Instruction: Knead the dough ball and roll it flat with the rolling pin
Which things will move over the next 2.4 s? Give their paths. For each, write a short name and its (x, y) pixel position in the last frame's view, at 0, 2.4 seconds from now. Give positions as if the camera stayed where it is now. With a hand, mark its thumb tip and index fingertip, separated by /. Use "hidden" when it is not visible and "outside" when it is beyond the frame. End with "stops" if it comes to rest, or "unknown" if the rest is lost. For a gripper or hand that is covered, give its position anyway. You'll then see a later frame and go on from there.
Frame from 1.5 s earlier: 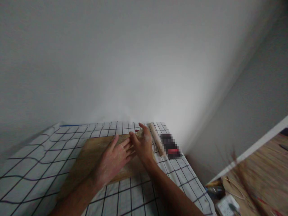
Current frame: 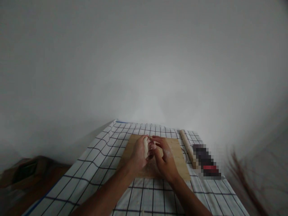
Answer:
pale dough piece: (147, 147) (172, 140)
left hand: (149, 136)/(149, 142) (156, 133)/(162, 134)
right hand: (155, 147)/(151, 141) (168, 137)/(167, 134)

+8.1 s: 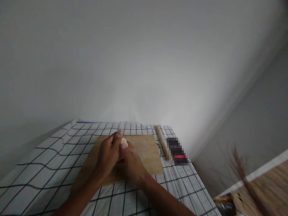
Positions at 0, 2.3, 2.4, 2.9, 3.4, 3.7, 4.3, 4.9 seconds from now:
pale dough piece: (124, 144) (135, 145) (137, 142) (135, 146) (132, 145) (133, 143) (138, 142) (137, 145)
left hand: (123, 133)/(124, 143) (133, 138)/(132, 147) (138, 141)/(135, 151) (136, 144)/(129, 158) (132, 139)/(134, 144) (130, 137)/(131, 151) (131, 138)/(133, 153) (134, 139)/(134, 156)
right hand: (122, 147)/(115, 145) (144, 136)/(140, 139) (148, 135)/(144, 138) (141, 134)/(138, 139) (136, 137)/(132, 144) (138, 138)/(130, 146) (141, 136)/(136, 144) (142, 135)/(139, 147)

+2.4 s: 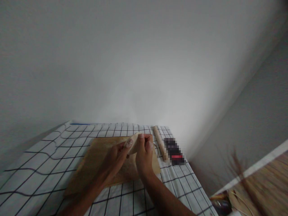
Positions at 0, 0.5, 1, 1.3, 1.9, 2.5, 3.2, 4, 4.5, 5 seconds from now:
pale dough piece: (134, 143) (131, 148) (128, 147) (130, 144) (134, 143) (133, 147) (133, 145) (134, 145) (134, 150) (132, 147)
left hand: (134, 143)/(132, 153) (132, 146)/(125, 160) (128, 141)/(131, 145) (126, 139)/(127, 152) (127, 140)/(129, 155) (131, 141)/(130, 157) (133, 144)/(130, 157) (132, 144)/(129, 157) (133, 144)/(133, 156) (130, 142)/(132, 152)
right hand: (144, 136)/(140, 139) (137, 135)/(134, 140) (133, 138)/(129, 146) (134, 139)/(127, 148) (138, 137)/(132, 145) (139, 137)/(135, 148) (138, 136)/(135, 147) (137, 138)/(132, 150) (136, 139)/(132, 151) (134, 140)/(131, 150)

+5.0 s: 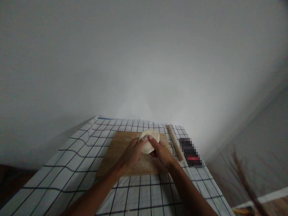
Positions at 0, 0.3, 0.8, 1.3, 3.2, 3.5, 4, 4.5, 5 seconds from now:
right hand: (151, 135)/(148, 144) (153, 133)/(149, 144) (152, 133)/(147, 137) (153, 133)/(148, 142) unknown

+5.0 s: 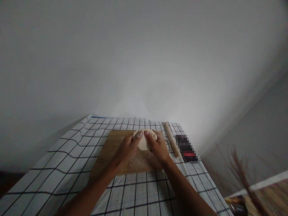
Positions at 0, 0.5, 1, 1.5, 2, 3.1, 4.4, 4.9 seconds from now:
pale dough piece: (144, 140) (145, 138) (144, 139) (145, 141) (145, 146) (147, 137) (133, 147) (154, 135)
left hand: (143, 134)/(144, 144) (142, 134)/(142, 147) (142, 134)/(143, 145) (146, 138)/(145, 148) (145, 135)/(147, 147) (141, 134)/(140, 148) (135, 129)/(133, 140) (134, 127)/(150, 130)
right hand: (148, 132)/(144, 138) (148, 132)/(144, 137) (147, 134)/(142, 142) (148, 133)/(142, 143) (148, 134)/(141, 143) (144, 136)/(142, 146) (140, 139)/(139, 137) (152, 132)/(151, 125)

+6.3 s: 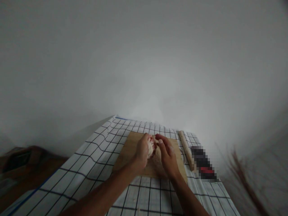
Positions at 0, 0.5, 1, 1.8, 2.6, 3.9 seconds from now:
pale dough piece: (151, 148) (174, 141) (165, 144) (151, 148) (175, 148) (152, 148)
left hand: (152, 134)/(152, 142) (158, 135)/(169, 144) (166, 146)/(167, 137) (156, 136)/(156, 141) (160, 137)/(163, 135) (155, 137)/(153, 142)
right hand: (161, 142)/(158, 136) (171, 138)/(170, 133) (173, 136)/(162, 141) (162, 140)/(157, 140) (180, 133)/(174, 144) (160, 141)/(156, 141)

